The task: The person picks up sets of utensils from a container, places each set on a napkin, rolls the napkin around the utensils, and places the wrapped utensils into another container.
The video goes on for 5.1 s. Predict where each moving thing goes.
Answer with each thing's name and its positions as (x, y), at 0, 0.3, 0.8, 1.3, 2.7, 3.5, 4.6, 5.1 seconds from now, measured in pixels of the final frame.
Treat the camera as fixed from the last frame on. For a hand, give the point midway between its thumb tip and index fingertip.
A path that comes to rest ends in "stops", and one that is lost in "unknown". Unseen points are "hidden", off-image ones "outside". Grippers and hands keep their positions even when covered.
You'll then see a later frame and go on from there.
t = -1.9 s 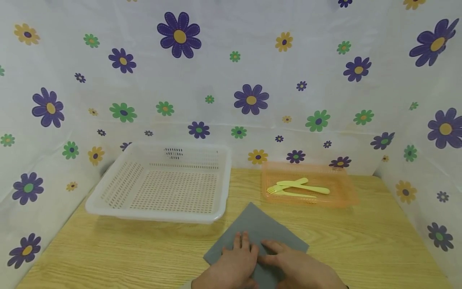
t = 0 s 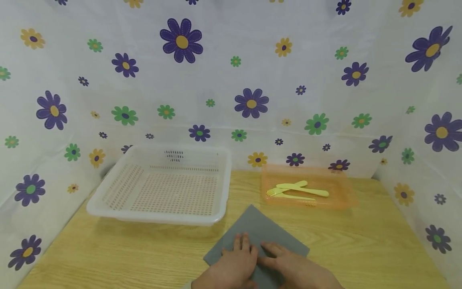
left hand: (247, 259) (247, 260) (247, 260) (247, 261) (250, 204) (250, 187) (259, 193) (258, 194)
right hand: (251, 268) (252, 268) (252, 268) (252, 269) (274, 213) (291, 185) stops

